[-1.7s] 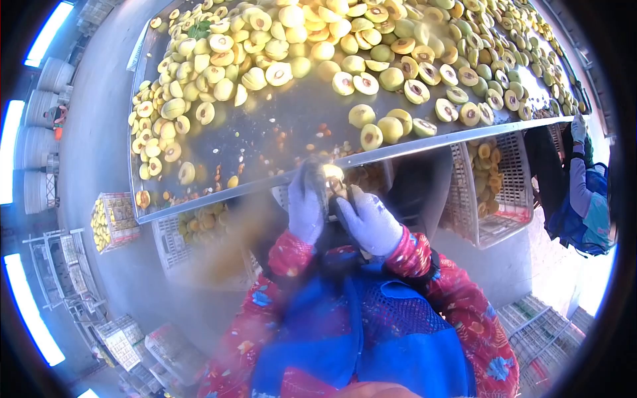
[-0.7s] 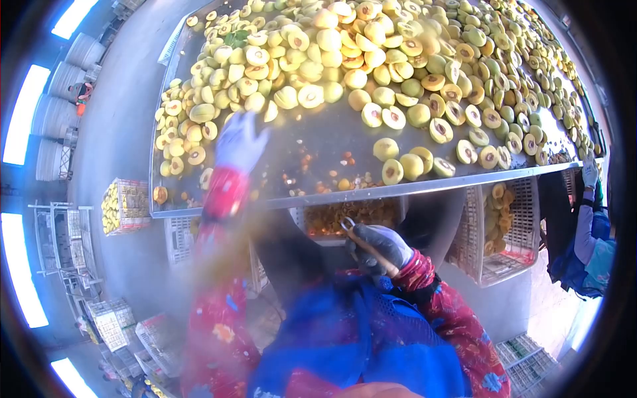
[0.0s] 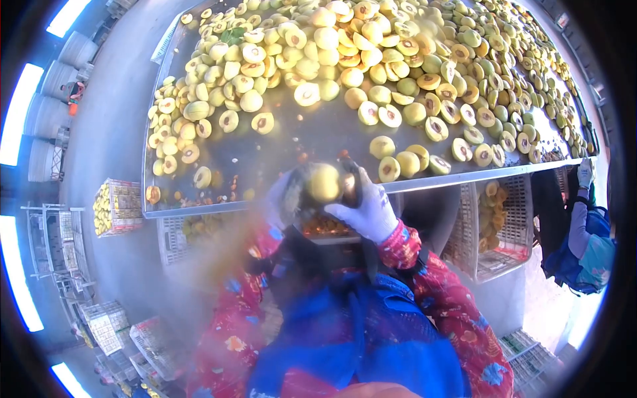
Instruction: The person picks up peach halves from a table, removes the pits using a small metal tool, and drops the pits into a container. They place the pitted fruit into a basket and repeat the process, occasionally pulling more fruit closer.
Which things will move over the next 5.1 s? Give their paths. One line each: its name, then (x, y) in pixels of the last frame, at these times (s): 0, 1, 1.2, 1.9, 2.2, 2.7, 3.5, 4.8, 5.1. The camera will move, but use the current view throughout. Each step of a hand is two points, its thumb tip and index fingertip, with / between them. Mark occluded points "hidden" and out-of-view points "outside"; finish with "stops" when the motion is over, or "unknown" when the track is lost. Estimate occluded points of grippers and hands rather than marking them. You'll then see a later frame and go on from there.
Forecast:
metal pitting tool with wooden handle: (352, 181) (338, 221) (339, 226) (344, 230) (345, 233) (350, 232) (355, 251) (351, 236) (349, 237)
yellow peach half: (320, 187) (319, 211) (323, 211) (325, 216) (330, 221) (336, 223) (340, 218) (339, 225) (337, 226)
yellow-green peach half: (323, 180) (341, 144) stops
left hand: (305, 178)/(310, 165) (314, 212)/(313, 195) (315, 218)/(307, 198) (325, 223)/(323, 199) (326, 224)/(326, 203) (343, 220)/(338, 204) (325, 212)/(331, 204) (328, 215)/(337, 208) (318, 217)/(331, 209)
right hand: (331, 201)/(345, 174) (332, 233)/(342, 219) (331, 233)/(337, 224) (338, 240)/(345, 235) (336, 240)/(343, 235) (337, 240)/(346, 238) (344, 233)/(340, 240) (342, 240)/(348, 233) (337, 245)/(344, 237)

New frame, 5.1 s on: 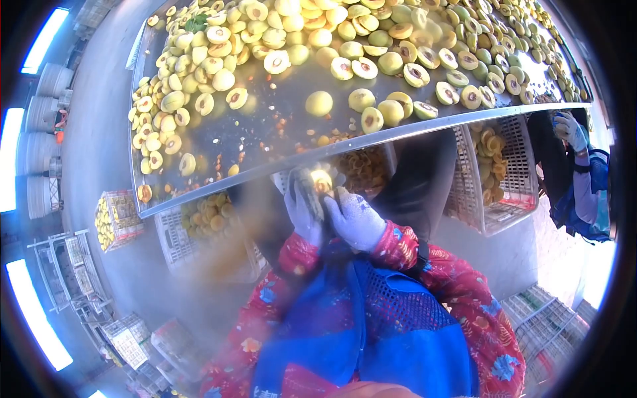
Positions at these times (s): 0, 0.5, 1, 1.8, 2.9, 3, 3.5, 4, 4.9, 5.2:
metal pitting tool with wooden handle: (337, 195) (354, 219) (348, 189) (351, 160) (346, 192) (341, 192) (313, 160) (315, 178) (350, 176) (394, 69)
yellow peach half: (320, 182) (335, 179) hidden hidden hidden hidden hidden hidden hidden hidden
yellow-green peach half: (318, 103) (318, 103) (318, 103) (325, 141) hidden hidden hidden hidden hidden hidden
yellow peach half with red pit: (237, 98) (237, 98) (237, 98) (237, 98) (237, 98) (237, 98) (286, 147) (296, 163) hidden hidden
left hand: (299, 177)/(313, 167) (330, 179)/(330, 165) (243, 192)/(233, 187) (313, 123)/(326, 117) (210, 133)/(195, 135) (225, 101)/(211, 105) (275, 140)/(283, 132) (283, 161)/(292, 150) (199, 185)/(182, 182) (209, 63)/(195, 53)
right hand: (325, 204)/(333, 196) (336, 192)/(330, 206) (339, 198)/(344, 192) (351, 176)/(356, 160) (341, 172)/(338, 203) (336, 173)/(334, 202) (313, 172)/(318, 161) (305, 188)/(313, 183) (344, 167)/(344, 183) (385, 79)/(394, 81)

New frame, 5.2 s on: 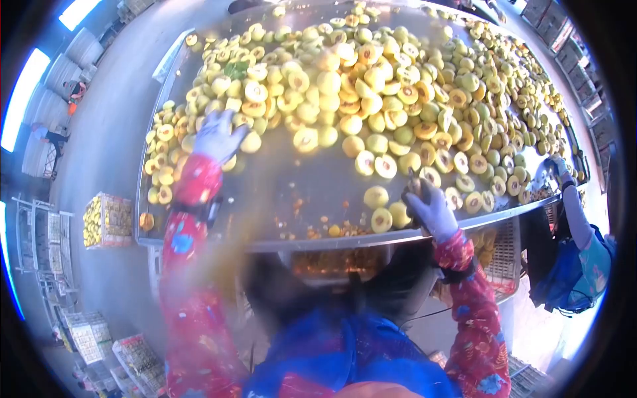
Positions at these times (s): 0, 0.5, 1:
bunch of peach halves: hidden (356, 94) (334, 195)
left hand: (246, 131)/(233, 113) (345, 127)/(333, 102) (316, 212)/(306, 179)
right hand: (406, 196)/(412, 195) (369, 79)/(370, 66) (335, 167)/(330, 146)

